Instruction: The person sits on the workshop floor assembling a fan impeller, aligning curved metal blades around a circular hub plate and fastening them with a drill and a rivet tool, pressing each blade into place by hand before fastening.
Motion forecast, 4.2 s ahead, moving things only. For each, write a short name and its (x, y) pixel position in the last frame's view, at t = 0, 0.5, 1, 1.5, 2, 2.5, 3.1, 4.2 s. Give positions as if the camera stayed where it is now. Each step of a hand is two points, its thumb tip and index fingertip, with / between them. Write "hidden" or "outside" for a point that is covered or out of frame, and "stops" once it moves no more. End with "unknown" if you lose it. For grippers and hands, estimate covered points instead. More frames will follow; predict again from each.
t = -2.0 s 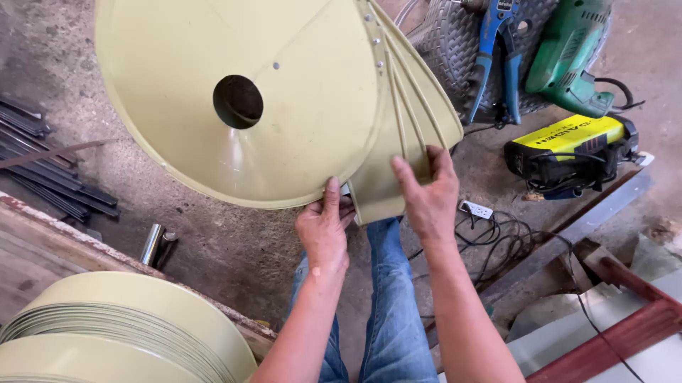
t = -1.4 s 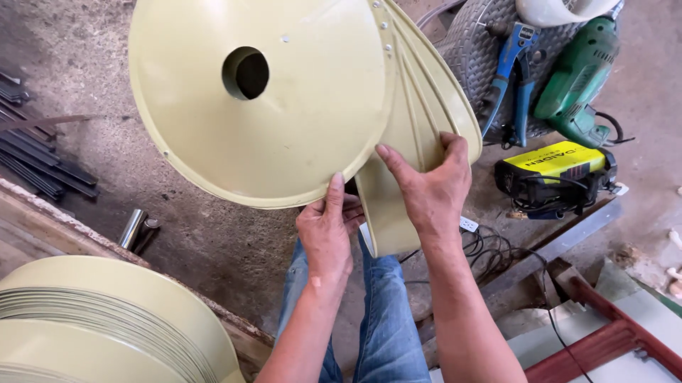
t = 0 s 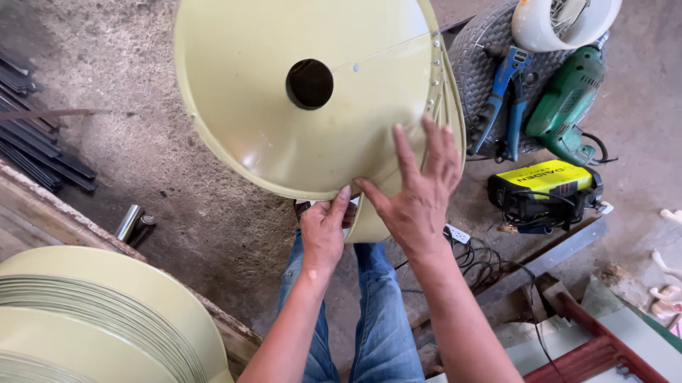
pale green hub plate with attached blades: (314, 85) (320, 80) (328, 78) (370, 73) (372, 66) (364, 68) (410, 105) (338, 98)
curved pale green metal blade: hidden hidden (33, 345) (28, 333) (17, 343) (1, 309) (328, 198) (501, 173)
left hand: (344, 190)/(354, 206) (255, 268)/(255, 273) outside (141, 345)/(93, 366) (135, 349)/(78, 379) (119, 358)/(120, 357) outside/(268, 377) (341, 191)/(369, 163)
right hand: (362, 184)/(404, 124) (344, 176)/(384, 112) (360, 178)/(397, 129) (405, 143)/(429, 124) (408, 135)/(434, 121) (393, 169)/(431, 121) (473, 139)/(418, 113) (505, 231)/(477, 215)

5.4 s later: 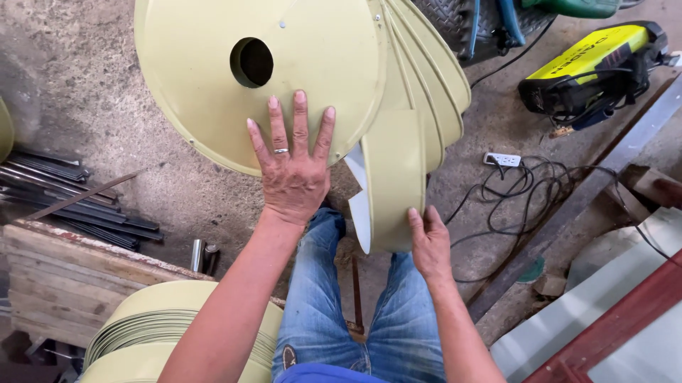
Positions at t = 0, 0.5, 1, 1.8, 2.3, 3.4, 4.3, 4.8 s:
pale green hub plate with attached blades: (272, 66) (272, 56) (276, 47) (284, 40) (281, 36) (277, 33) (266, 42) (265, 39)
curved pale green metal blade: (394, 176) (380, 168) (373, 177) (380, 162) (378, 163) (371, 166) stops
right hand: (412, 211)/(409, 217) (389, 179)/(416, 146) (377, 151)/(402, 114) (388, 137)/(411, 101) (385, 139)/(409, 101) (376, 127)/(399, 90) (376, 122)/(399, 85) (375, 122)/(398, 82)

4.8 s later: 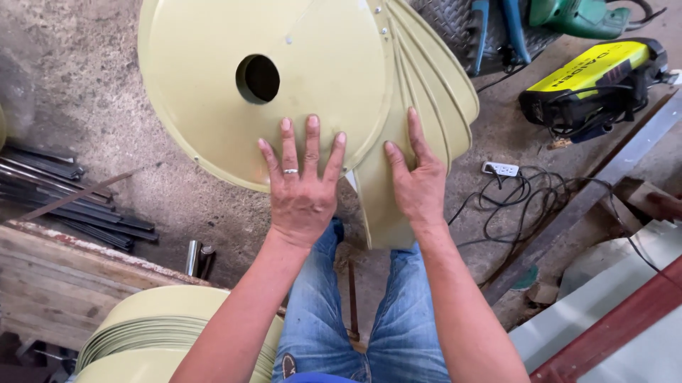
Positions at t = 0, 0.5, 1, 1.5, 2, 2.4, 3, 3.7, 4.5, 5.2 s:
pale green hub plate with attached blades: (277, 78) (273, 71) (275, 68) (275, 62) (276, 65) (269, 79) (268, 78) (261, 90) (266, 97) (268, 100)
curved pale green metal blade: (382, 191) (382, 184) (378, 175) stops
green electric drill: (565, 15) (565, 15) (565, 15) (565, 15) (565, 15) outside outside (451, 47) (304, 7) outside
left hand: (328, 165)/(341, 133) (389, 105)/(342, 15) (383, 122)/(340, 1) (382, 114)/outside (375, 122)/(341, 3) (365, 135)/(327, 4) (363, 131)/(330, 6) (364, 135)/(335, 19) (366, 130)/(353, 25) (365, 131)/(352, 27)
right hand: (387, 147)/(412, 107) (383, 146)/(407, 108) (389, 157)/(410, 123) (448, 213)/(453, 202) (554, 64)/(607, 5) (547, 28)/outside outside (505, 184)/(551, 95) (440, 155)/(462, 65) (403, 118)/(424, 27)

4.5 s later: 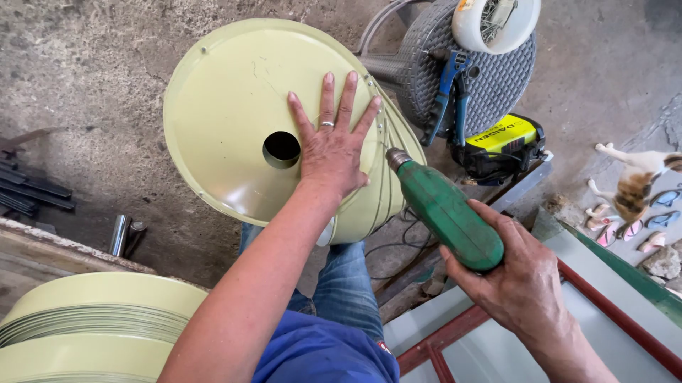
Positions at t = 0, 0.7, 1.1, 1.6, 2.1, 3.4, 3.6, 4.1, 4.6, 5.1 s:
green electric drill: (445, 213) (435, 194) (428, 177) (426, 173) (414, 173) (415, 172) (413, 171) (412, 173) stops
left hand: (364, 182)/(380, 99) (363, 182)/(378, 99) (364, 180)/(375, 99) (360, 167)/(375, 100) (360, 169)/(375, 99) (361, 174)/(374, 98) stops
right hand: (446, 253)/(474, 202) (436, 231)/(461, 172) (429, 213)/(452, 160) (426, 206)/(450, 155) (414, 211)/(437, 153) (415, 212)/(439, 160) (410, 213)/(434, 158) (408, 216)/(432, 159) (410, 218)/(435, 164) (413, 219)/(438, 163)

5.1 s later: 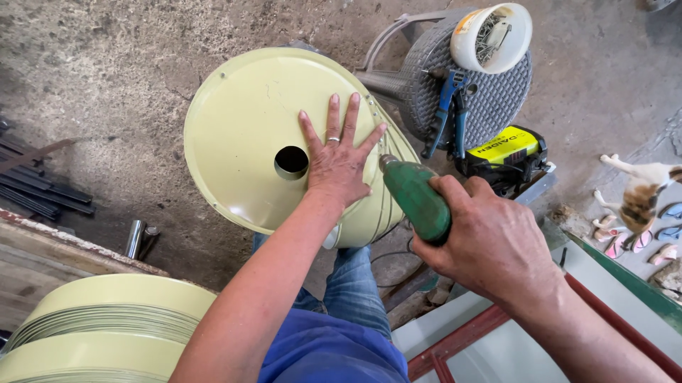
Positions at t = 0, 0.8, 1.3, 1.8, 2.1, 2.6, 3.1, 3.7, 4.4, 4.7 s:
pale green hub plate with attached blades: (290, 146) (290, 144) (290, 143) (294, 151) (306, 155) (326, 161) (313, 158) (295, 154) (290, 152) (290, 152)
green electric drill: (416, 198) (413, 197) (459, 242) (638, 284) (540, 157) (513, 105) (496, 103) stops
blue hand rivet tool: (449, 112) (449, 112) (449, 112) (449, 112) (449, 112) (449, 112) (449, 112) (449, 112) (435, 102) (438, 101)
left hand: (367, 193)/(385, 125) (367, 192)/(385, 123) (366, 194)/(387, 125) (366, 202)/(383, 130) (365, 202)/(384, 130) (374, 204)/(392, 132) (371, 204)/(390, 130) (365, 205)/(387, 132) stops
right hand: (413, 238)/(437, 186) (410, 238)/(429, 184) (449, 281)/(478, 219) (600, 304)/(654, 283) (505, 175)/(553, 161) (474, 137)/(504, 110) (387, 168)/(394, 152) (379, 169)/(381, 149) (417, 121)/(456, 106) (424, 109)/(456, 101)

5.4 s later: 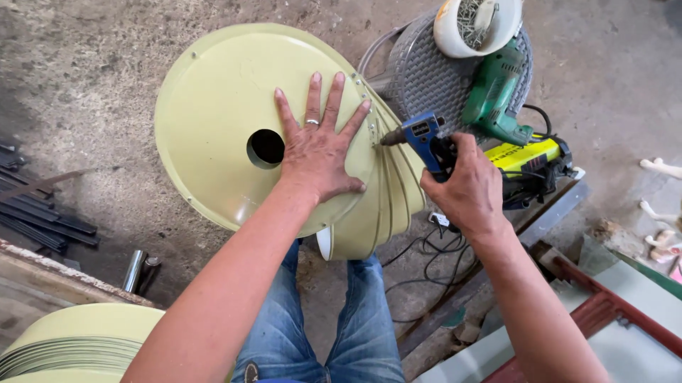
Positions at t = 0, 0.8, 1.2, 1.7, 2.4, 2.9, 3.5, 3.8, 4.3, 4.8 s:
pale green hub plate with attached blades: (272, 134) (270, 126) (271, 123) (274, 125) (274, 119) (280, 120) stops
blue hand rivet tool: (435, 152) (433, 155) (428, 155) (413, 161) (406, 155) (418, 191) (413, 185) (408, 194) (409, 189) (410, 198)
left hand: (360, 195)/(369, 102) (360, 191)/(370, 102) (364, 190)/(384, 93) (365, 192)/(387, 94) (364, 187)/(411, 133) (368, 187)/(413, 133) (367, 191)/(409, 126) (367, 190)/(408, 129) (368, 190)/(410, 131) (368, 191)/(410, 135)
right hand: (422, 171)/(451, 138) (418, 178)/(455, 147) (417, 182)/(447, 153) (400, 190)/(422, 158) (408, 178)/(423, 164) (414, 230)/(418, 202) (414, 216)/(436, 198) (405, 227)/(438, 192) (402, 222)/(420, 199) (404, 229)/(421, 190)

